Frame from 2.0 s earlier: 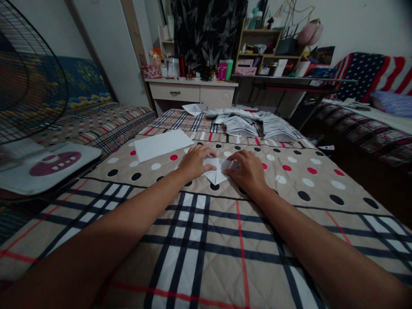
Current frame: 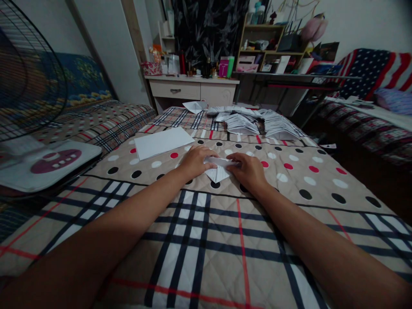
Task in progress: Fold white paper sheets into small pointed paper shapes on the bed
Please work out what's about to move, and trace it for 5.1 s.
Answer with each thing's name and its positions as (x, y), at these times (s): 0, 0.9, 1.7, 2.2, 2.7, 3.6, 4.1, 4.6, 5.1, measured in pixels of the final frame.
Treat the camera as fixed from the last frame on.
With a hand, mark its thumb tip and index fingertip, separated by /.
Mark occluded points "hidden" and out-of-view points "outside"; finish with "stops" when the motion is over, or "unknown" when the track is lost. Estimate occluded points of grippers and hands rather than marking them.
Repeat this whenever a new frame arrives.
small folded white paper: (218, 168) (219, 169) (219, 166) (218, 157) (218, 158) (223, 153) (220, 150) (218, 148) (214, 149)
left hand: (215, 166)/(219, 158) (209, 170)/(212, 171) (214, 170)/(205, 142) (216, 152)/(208, 147) (223, 156)/(215, 152) (228, 161)/(220, 162) (222, 157)/(216, 157) (221, 152)/(215, 153) (215, 148)/(212, 151)
right hand: (230, 165)/(227, 158) (233, 172)/(225, 171) (229, 170)/(234, 158) (233, 156)/(239, 160) (228, 157)/(230, 154) (223, 158)/(225, 161) (222, 162)/(223, 160) (221, 162)/(223, 160) (222, 163)/(223, 164)

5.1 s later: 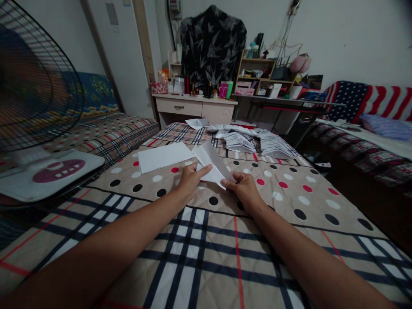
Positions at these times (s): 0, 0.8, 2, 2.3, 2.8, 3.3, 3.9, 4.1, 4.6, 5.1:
small folded white paper: (213, 167) (220, 167) (223, 170) (221, 171) (220, 171) (219, 172) stops
left hand: (214, 166)/(211, 168) (208, 162)/(207, 163) (217, 172)/(216, 178) (214, 168)/(212, 173) (211, 168)/(203, 174) (209, 171)/(201, 175) (212, 172)/(202, 178) (211, 177)/(202, 180) (210, 180)/(201, 181) (208, 180)/(200, 180)
right hand: (220, 181)/(222, 181) (238, 165)/(238, 165) (232, 172)/(235, 180) (232, 171)/(232, 175) (231, 172)/(234, 176) (232, 174)/(234, 176) (231, 176)/(234, 176) (231, 177)/(235, 177) (231, 177)/(235, 176) (234, 175)/(234, 176)

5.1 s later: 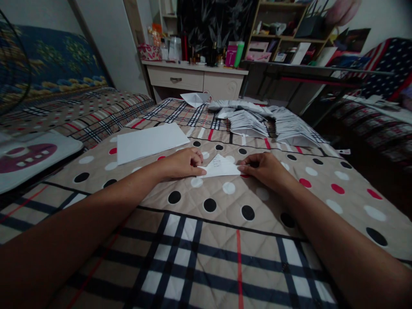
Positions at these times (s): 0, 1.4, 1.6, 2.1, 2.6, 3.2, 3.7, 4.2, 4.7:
small folded white paper: (220, 167) (220, 166) (220, 167) (222, 165) (222, 159) (224, 158) (223, 166) (223, 167) (221, 172)
left hand: (205, 174)/(195, 173) (203, 172)/(204, 167) (201, 171)/(206, 169) (203, 175)/(207, 166) (204, 147)/(204, 150) (213, 150)/(215, 145) (212, 158)/(218, 156) (218, 162)/(219, 160) (219, 164)/(218, 165)
right hand: (239, 167)/(239, 168) (246, 169)/(242, 168) (249, 175)/(239, 169) (246, 174)/(238, 165) (244, 160)/(242, 164) (245, 160)/(244, 167) (240, 162)/(240, 167) (241, 162)/(241, 165) (233, 169)/(235, 166)

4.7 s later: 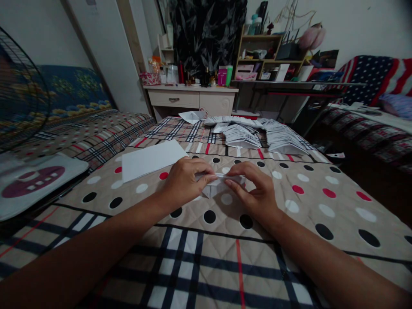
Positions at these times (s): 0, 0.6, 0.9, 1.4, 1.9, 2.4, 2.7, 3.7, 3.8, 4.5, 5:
small folded white paper: (218, 184) (215, 188) (214, 191) (213, 199) (208, 190) (215, 164) (213, 163) (204, 183) (204, 184) (216, 178) (217, 181)
left hand: (215, 176)/(214, 178) (218, 181)/(216, 182) (218, 180)/(217, 181) (219, 181)/(212, 182) (209, 167)/(199, 173) (193, 146)/(197, 156) (223, 177)/(216, 178) (201, 155)/(197, 164) (191, 147)/(189, 158) (214, 169)/(211, 174) (216, 172)/(215, 177)
right hand: (228, 180)/(228, 178) (223, 182)/(227, 185) (223, 181)/(228, 185) (221, 183)/(223, 191) (219, 182)/(225, 193) (225, 174)/(227, 174) (221, 178)/(224, 177) (214, 192)/(219, 192) (214, 193)/(221, 193) (223, 177)/(226, 188) (223, 178)/(226, 189)

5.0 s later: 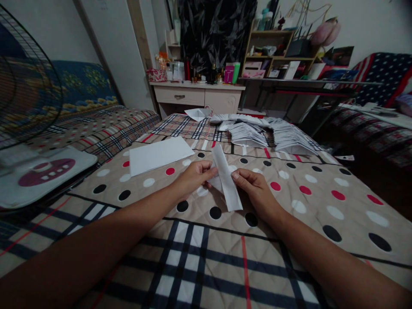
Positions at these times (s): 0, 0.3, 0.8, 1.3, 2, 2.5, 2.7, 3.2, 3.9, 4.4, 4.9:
small folded white paper: (224, 178) (225, 180) (238, 181) (234, 181) (226, 169) (228, 175) (229, 177) (229, 182) (224, 186) (227, 186) (223, 188)
left hand: (224, 169)/(221, 174) (223, 169)/(221, 176) (215, 179)/(237, 161) (223, 185)/(226, 183) (220, 183)/(220, 184) (224, 179)/(223, 169) (224, 178)/(228, 165) (225, 174)/(227, 172) (229, 172)/(228, 173) (232, 176)/(230, 174) (230, 172)/(227, 174)
right hand: (230, 175)/(232, 186) (229, 179)/(231, 183) (233, 178)/(239, 175) (235, 178)/(236, 173) (240, 169)/(239, 162) (233, 174)/(234, 180) (233, 172)/(233, 180) (231, 173)/(237, 188) (229, 177)/(233, 189) (238, 172)/(242, 189) (229, 181)/(229, 184)

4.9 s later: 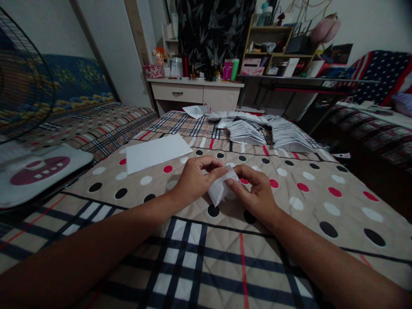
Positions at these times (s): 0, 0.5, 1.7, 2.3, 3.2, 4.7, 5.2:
small folded white paper: (221, 185) (221, 178) (220, 165) (218, 170) (224, 170) (230, 185) (231, 186)
left hand: (228, 169)/(225, 171) (228, 172)/(224, 173) (216, 161)/(217, 157) (212, 161)/(212, 163) (225, 178)/(220, 173) (230, 174)/(225, 164) (226, 171)/(225, 171)
right hand: (227, 178)/(227, 181) (230, 174)/(228, 175) (245, 162)/(242, 156) (243, 164)/(240, 155) (229, 172)/(232, 174) (234, 175)/(228, 171) (234, 167)/(235, 175)

